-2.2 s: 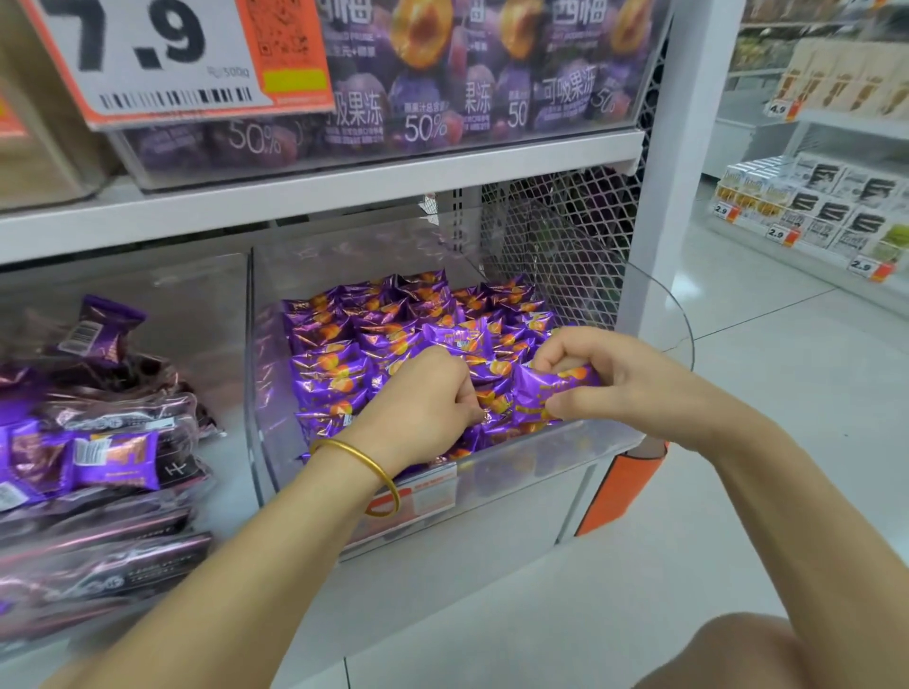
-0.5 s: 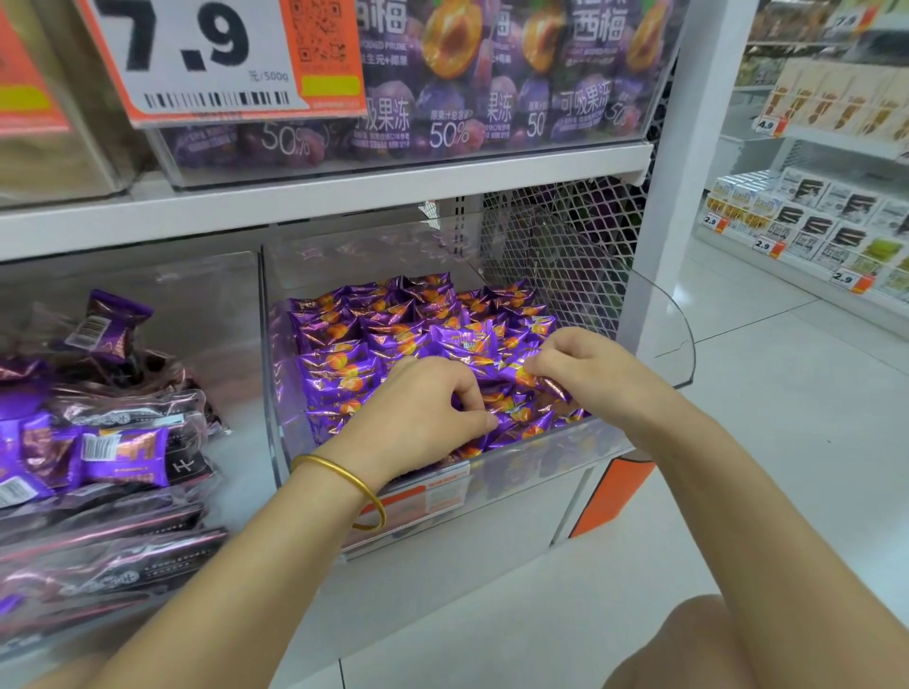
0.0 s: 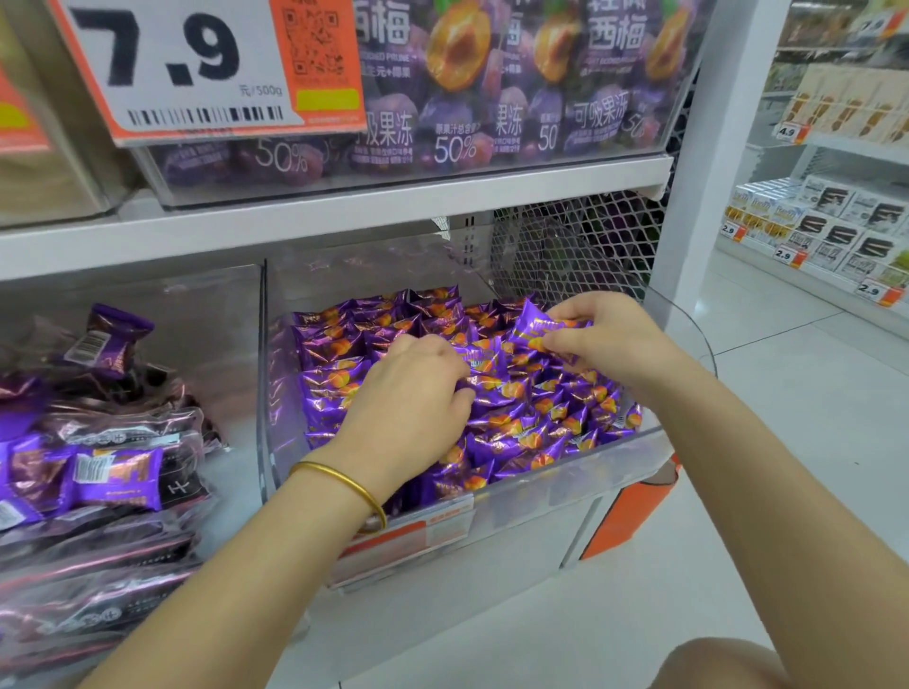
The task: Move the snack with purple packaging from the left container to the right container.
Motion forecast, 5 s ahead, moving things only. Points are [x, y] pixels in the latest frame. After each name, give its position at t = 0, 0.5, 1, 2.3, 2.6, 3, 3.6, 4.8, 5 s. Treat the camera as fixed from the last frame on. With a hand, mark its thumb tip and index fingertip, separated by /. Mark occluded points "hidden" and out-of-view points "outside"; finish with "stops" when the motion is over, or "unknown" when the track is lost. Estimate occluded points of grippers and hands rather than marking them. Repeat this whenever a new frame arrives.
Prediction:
purple snack packet: [547, 325] [483, 285] [482, 294] hidden hidden hidden hidden hidden hidden
bunch of purple snack packets: hidden hidden hidden outside outside [7, 465] outside [108, 403] [106, 405]
left hand: [469, 378]/[461, 373] [476, 366]/[469, 335] [472, 366]/[459, 333] outside outside outside outside [60, 415]/[65, 378] [65, 419]/[67, 384]
right hand: [537, 334]/[540, 318] [487, 286]/[476, 267] [488, 297]/[482, 279] outside [13, 515]/[10, 423] [22, 472]/[73, 445] [110, 336]/[127, 345] [103, 411]/[88, 361] [120, 400]/[115, 361]

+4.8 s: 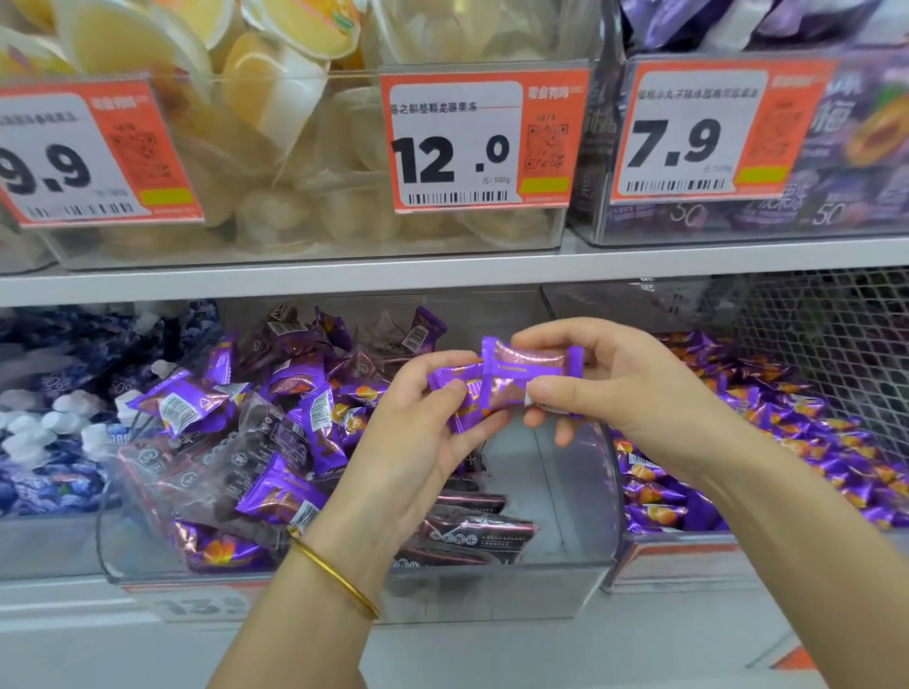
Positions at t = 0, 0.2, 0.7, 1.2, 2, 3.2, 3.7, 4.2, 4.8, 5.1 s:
bunch of purple snack packets: [508, 381] [507, 382] [495, 396] [505, 377] [773, 378] [729, 363] [739, 348] hidden hidden hidden
bunch of purple snack packets: hidden hidden hidden hidden [424, 437] [424, 437] [424, 437] [424, 437] [418, 422] [420, 399]
left hand: [467, 383]/[481, 358] [470, 386]/[487, 362] [470, 360]/[496, 359] [525, 398]/[496, 342] [792, 418]/[749, 344] [723, 386]/[700, 356] [717, 370]/[690, 349] [419, 430]/[406, 371] [418, 444]/[412, 366] [431, 427]/[427, 363]
right hand: [524, 385]/[513, 348] [528, 380]/[530, 351] [533, 396]/[490, 380] [512, 416]/[509, 339] [789, 432]/[787, 356] [731, 384]/[708, 337] [753, 363]/[749, 305] [506, 409]/[469, 375] [406, 443]/[434, 422] [435, 417]/[440, 398]

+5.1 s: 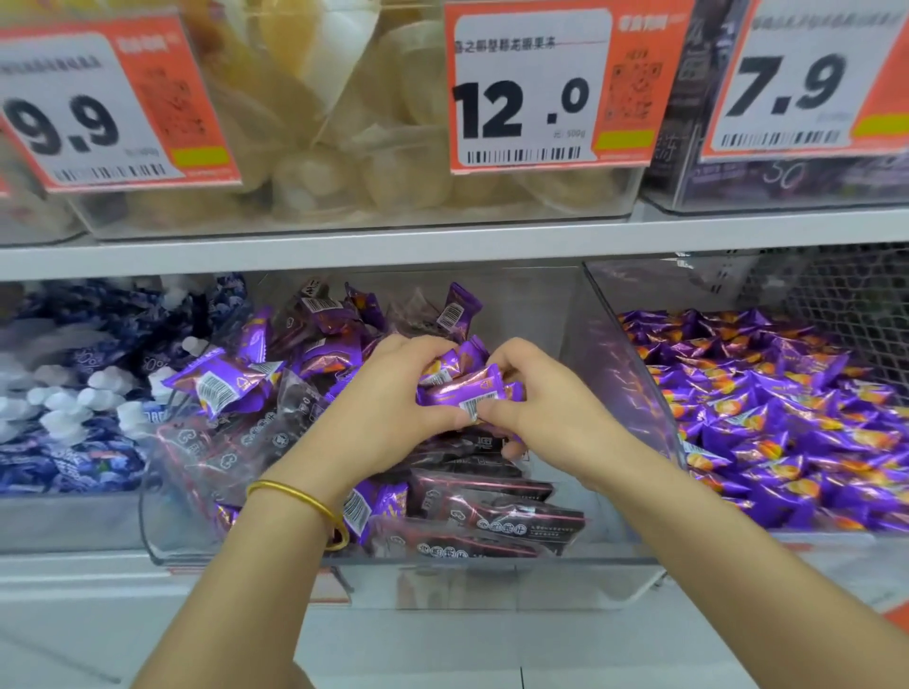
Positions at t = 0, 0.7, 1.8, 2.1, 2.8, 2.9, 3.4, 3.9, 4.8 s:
bunch of purple snack packets: [463, 381] [485, 352] [489, 337] [511, 356] [534, 333] [528, 337] [516, 347] [533, 354] [815, 386]
left hand: [474, 410]/[468, 342] [459, 331]/[494, 351] [461, 337]/[456, 312] [495, 355]/[495, 322] [515, 378]/[494, 309] [512, 374]/[498, 307] [478, 339]/[500, 314] [508, 334]/[531, 324] [805, 433]/[794, 331]
right hand: [478, 399]/[483, 380] [520, 358]/[514, 326] [557, 335]/[556, 307] [545, 367]/[539, 340] [587, 342]/[568, 323] [565, 348]/[554, 329] [555, 365]/[552, 326] [584, 374]/[539, 350] [785, 446]/[784, 362]

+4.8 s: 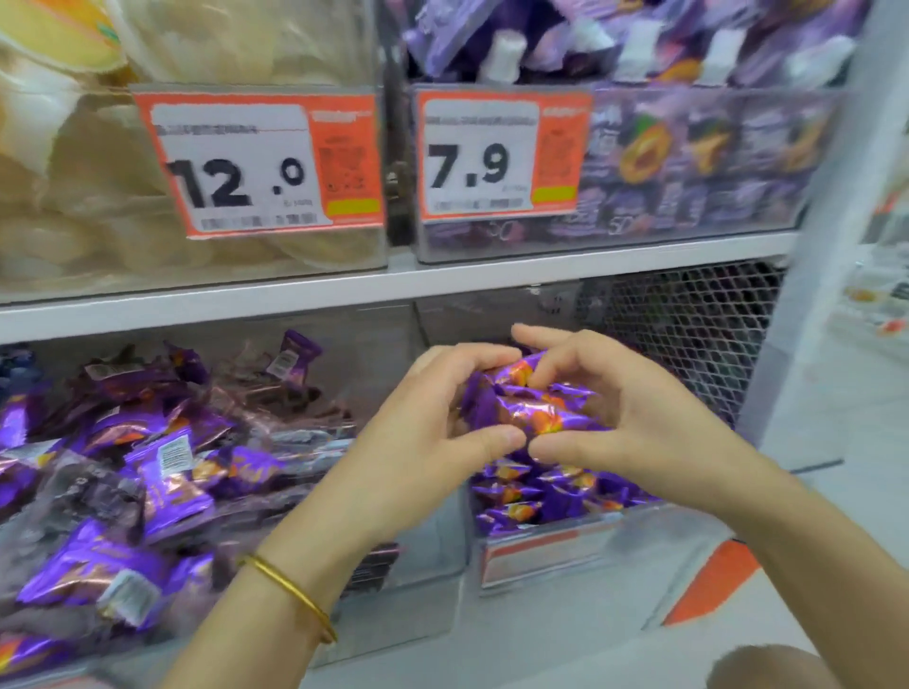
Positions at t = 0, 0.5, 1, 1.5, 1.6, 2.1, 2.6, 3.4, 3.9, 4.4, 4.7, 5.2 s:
bunch of purple snack packets: [525, 402] [672, 355] [641, 383] [640, 385] [649, 383] hidden hidden hidden hidden hidden hidden hidden
bunch of purple snack packets: hidden hidden hidden hidden hidden hidden hidden [289, 444] [305, 425] [305, 422] [317, 418] [294, 406]
left hand: [526, 442]/[521, 356] [625, 376]/[609, 337] [610, 416]/[596, 383] [610, 414]/[594, 380] [608, 407]/[593, 369] [278, 445]/[300, 433] [61, 439]/[104, 403] [216, 466]/[213, 457] [230, 467]/[177, 460] [224, 468]/[219, 441] [234, 458]/[225, 457] [209, 392]/[231, 382]
right hand: [516, 454]/[513, 383] [673, 376]/[657, 339] [639, 404]/[622, 360] [645, 416]/[627, 348] [655, 409]/[636, 343] [367, 415]/[323, 367] [293, 337]/[311, 341] [314, 454]/[271, 446] [310, 431]/[295, 427] [314, 421]/[297, 424] [323, 421]/[305, 415] [308, 415]/[308, 403]

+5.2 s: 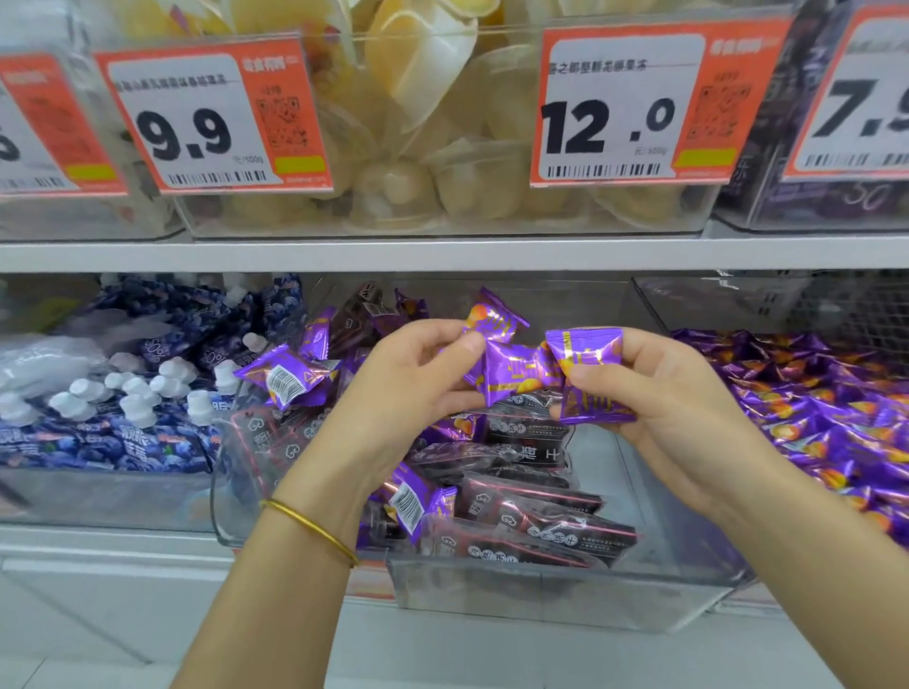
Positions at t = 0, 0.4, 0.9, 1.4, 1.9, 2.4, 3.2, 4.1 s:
bunch of purple snack packets: [547, 367] [547, 372] [548, 369] [564, 384] [854, 386] outside outside outside
left hand: [474, 340]/[489, 334] [475, 345]/[501, 341] [516, 374]/[521, 355] [563, 406]/[567, 367] [878, 416]/[816, 358] outside outside outside
right hand: [563, 378]/[554, 366] [563, 376]/[552, 355] [561, 387]/[574, 336] [547, 432]/[560, 348] [855, 460]/[850, 345] outside outside outside

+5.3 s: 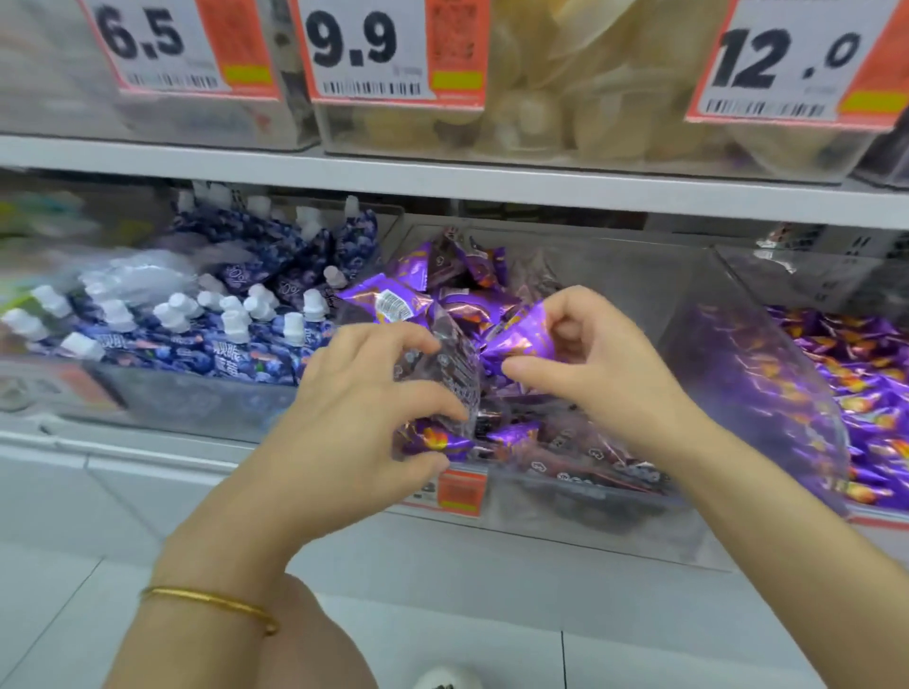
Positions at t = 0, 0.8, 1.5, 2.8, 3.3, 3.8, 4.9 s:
bunch of purple snack packets: [518, 338] [474, 377] [500, 345] [453, 334] [524, 345] [807, 368] outside
left hand: [448, 460]/[465, 423] [442, 379]/[440, 383] [452, 309]/[483, 320] [461, 325]/[442, 287] [506, 314]/[520, 286] [808, 415]/[820, 295] outside
right hand: [491, 367]/[529, 336] [493, 359]/[472, 366] [537, 348]/[533, 327] [519, 435]/[520, 430] [565, 331]/[580, 335] [827, 407]/[814, 304] outside

